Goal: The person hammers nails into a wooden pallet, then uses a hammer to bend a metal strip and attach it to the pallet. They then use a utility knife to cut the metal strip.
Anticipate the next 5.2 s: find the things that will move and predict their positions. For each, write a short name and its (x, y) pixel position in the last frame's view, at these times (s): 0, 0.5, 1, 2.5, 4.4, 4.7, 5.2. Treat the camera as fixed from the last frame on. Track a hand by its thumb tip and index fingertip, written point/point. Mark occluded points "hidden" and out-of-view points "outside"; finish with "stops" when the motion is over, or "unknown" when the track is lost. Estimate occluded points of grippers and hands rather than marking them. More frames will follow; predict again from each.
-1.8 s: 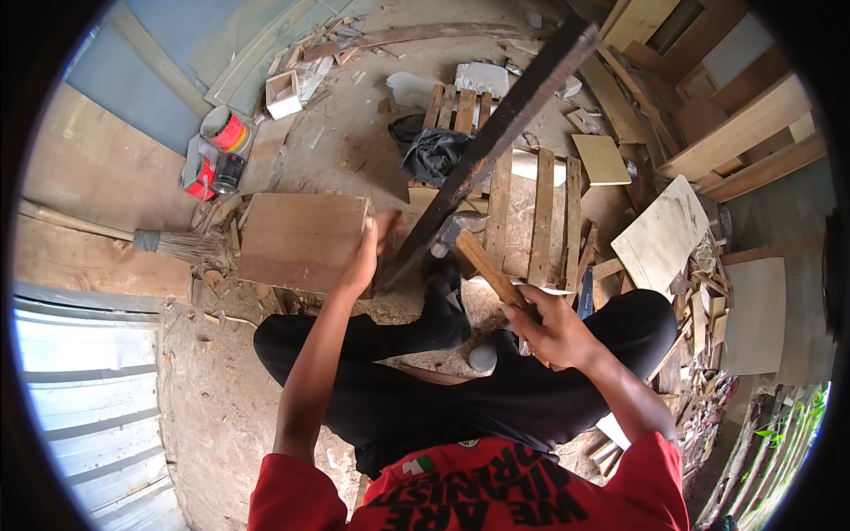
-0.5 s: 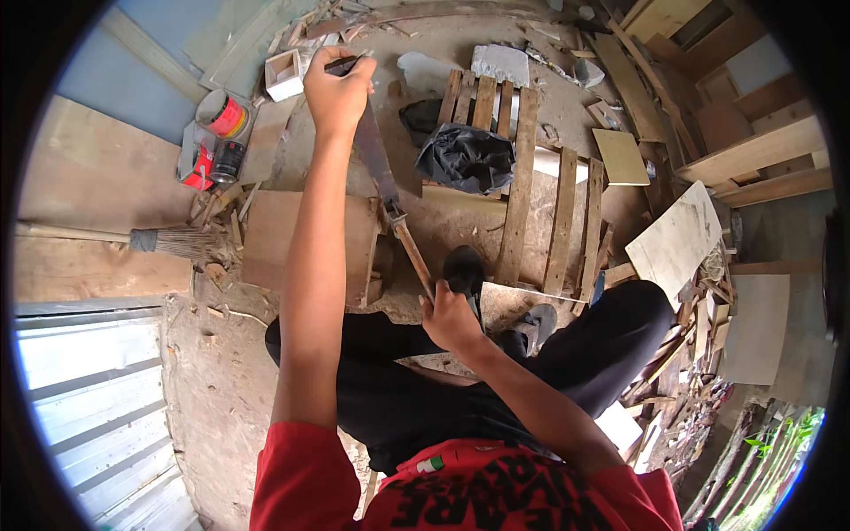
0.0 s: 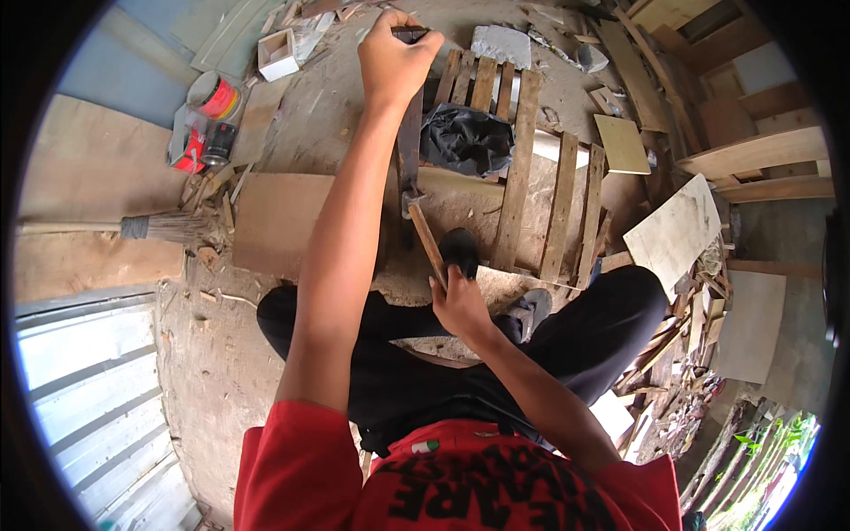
long dark wooden strip: (410, 146) (393, 145) (360, 151) (345, 167) (383, 177) (409, 165) (433, 249)
wooden-handled claw hammer: (426, 240) (419, 295) (427, 300) (463, 249) (593, 311) (576, 332) (563, 332)
left hand: (434, 35)/(416, 29) (391, 37)/(371, 25) (334, 47)/(320, 51) (301, 108)/(315, 93) (407, 152)/(402, 140) (375, 121)/(366, 94) (306, 169)/(320, 141)
right hand: (432, 281)/(450, 274) (444, 258)/(582, 136) (420, 287)/(451, 245) (464, 286)/(465, 313) (568, 310)/(554, 321) (556, 324)/(557, 334) (491, 323)/(543, 291)

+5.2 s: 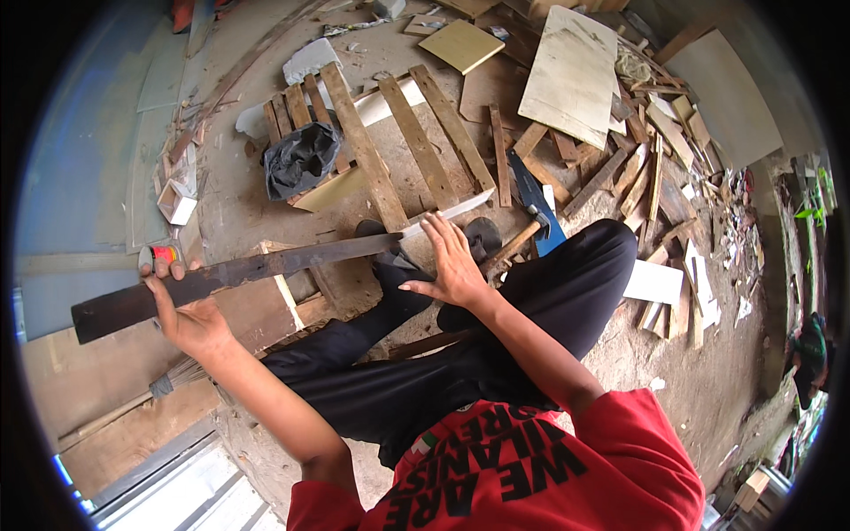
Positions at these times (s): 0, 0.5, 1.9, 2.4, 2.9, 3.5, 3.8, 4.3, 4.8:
long dark wooden strip: (252, 268) (352, 173) (391, 137) stops
left hand: (151, 282)/(152, 264) (260, 142)/(249, 139) (389, 257)/(396, 254) (394, 244)/(397, 239) (426, 218)/(420, 199) (415, 223)/(408, 203) (416, 229)/(416, 213) (417, 231)/(415, 215) (416, 219)/(408, 207)
right hand: (407, 283)/(429, 222) (430, 273)/(445, 272) (434, 226)/(436, 227) (430, 224)/(436, 229) (440, 220)/(445, 223) (448, 214)/(441, 223) (433, 216)/(431, 224) stops

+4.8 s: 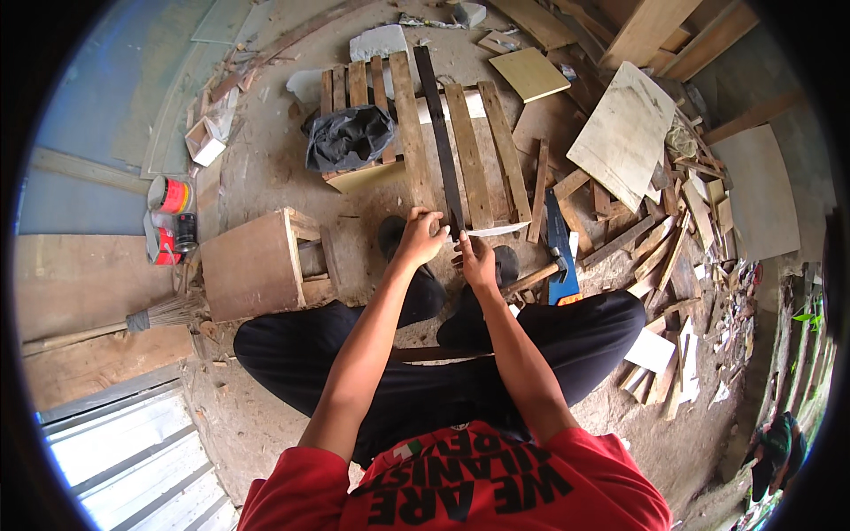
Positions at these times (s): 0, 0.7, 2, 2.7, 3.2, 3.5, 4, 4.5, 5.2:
long dark wooden strip: (441, 138) (442, 138) (433, 144) (435, 136) (419, 149) (427, 142) (457, 203) (448, 152) (441, 143)
left hand: (445, 230)/(440, 215) (448, 234)/(441, 215) (444, 160)/(418, 144) (447, 165)/(426, 154) (418, 156)/(415, 152) (405, 184)/(410, 170) (418, 220)/(429, 199) (458, 201)/(438, 188) (443, 199)/(442, 202)
right hand: (463, 233)/(458, 241) (462, 234)/(456, 240) (498, 186)/(516, 192) (503, 190)/(520, 194) (500, 186)/(517, 192) (506, 186)/(523, 188) (543, 245)/(565, 240) (436, 258)/(440, 257) (455, 204)/(445, 220)

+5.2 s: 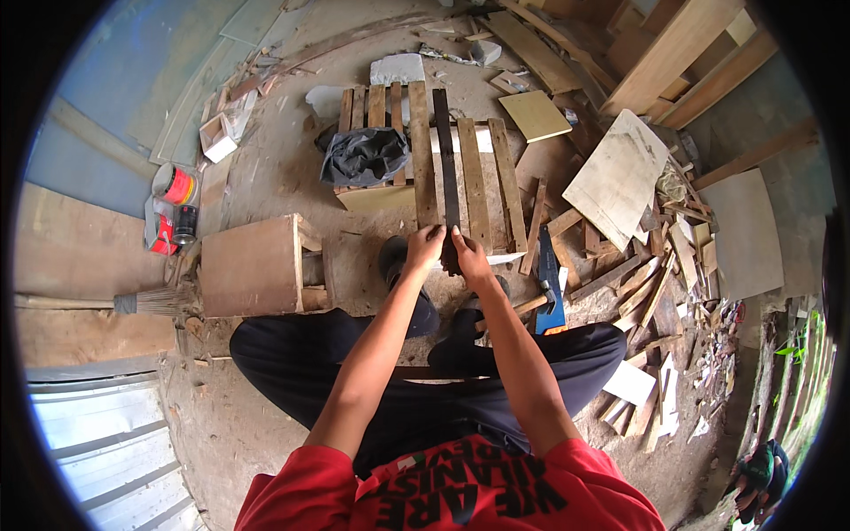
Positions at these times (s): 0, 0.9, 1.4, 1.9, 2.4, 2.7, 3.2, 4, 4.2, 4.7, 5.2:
left hand: (443, 226)/(441, 230) (452, 249)/(446, 230) (452, 257)/(447, 223) (448, 258)/(445, 221) (452, 247)/(451, 230) stops
right hand: (455, 231)/(444, 246) (461, 268)/(457, 272) (461, 262)/(457, 263) (464, 263)/(459, 264) (467, 264)/(460, 268) (461, 261)/(455, 264) (465, 261)/(457, 267) (466, 262)/(460, 265) (456, 261)/(456, 264) stops

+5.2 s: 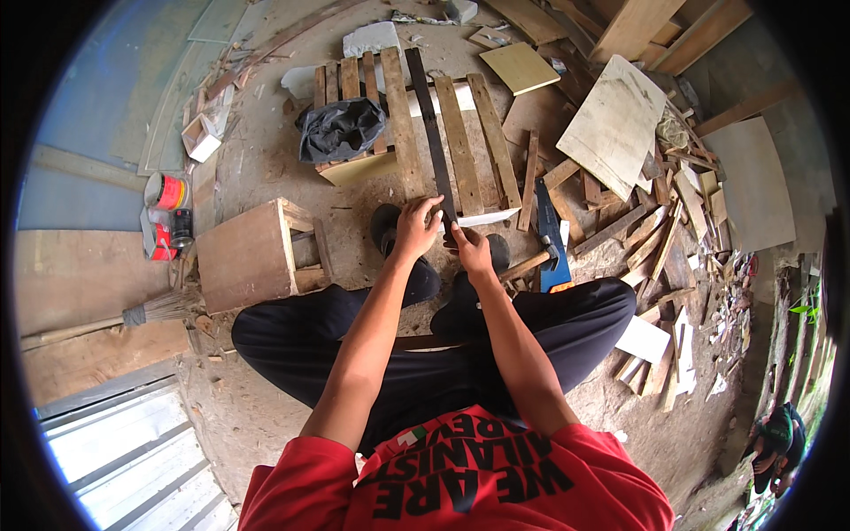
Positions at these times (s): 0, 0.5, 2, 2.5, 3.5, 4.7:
long dark wooden strip: (434, 138) (434, 141) (432, 140) (434, 143) (455, 167) (410, 188)
left hand: (439, 213)/(441, 198) (436, 211)/(441, 198) (438, 215)/(440, 204) (440, 209)/(437, 203) (459, 241)/(483, 224) (490, 199)/(474, 175)
right hand: (455, 223)/(449, 231) (460, 219)/(452, 226) (456, 220)/(446, 223) (461, 221)/(447, 223) (485, 243)/(484, 246) (560, 270)/(571, 273)

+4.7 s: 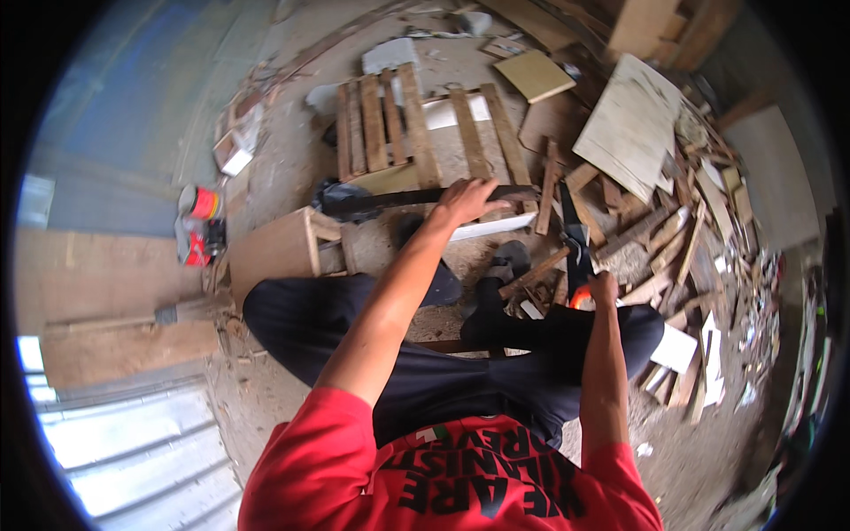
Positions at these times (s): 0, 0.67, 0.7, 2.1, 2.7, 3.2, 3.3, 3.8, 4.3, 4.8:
long dark wooden strip: (432, 196) (433, 201) (430, 200) (475, 206) (473, 200) (462, 196) (461, 196) (484, 186) (462, 162) (452, 144)
hand saw with orange handle: (578, 259) (624, 219) (624, 221) (585, 263) (572, 279) (570, 262) (570, 262) (574, 239) stops
left hand: (509, 205)/(494, 183) (544, 228)/(522, 196) (539, 225)/(517, 195) (537, 213)/(534, 191) (530, 211)/(528, 183) (414, 208)/(398, 184) (409, 209)/(397, 190) (411, 193)/(404, 173) (416, 151)/(399, 125) (444, 197)/(434, 184)
right hand: (587, 278)/(598, 280) (628, 240)/(628, 244) (628, 239)/(626, 243) (574, 280)/(582, 272) (567, 295)/(585, 287) (569, 282)/(581, 275) (564, 280)/(576, 274) (562, 240)/(610, 228) (508, 262)/(529, 256) (461, 219)/(485, 223)

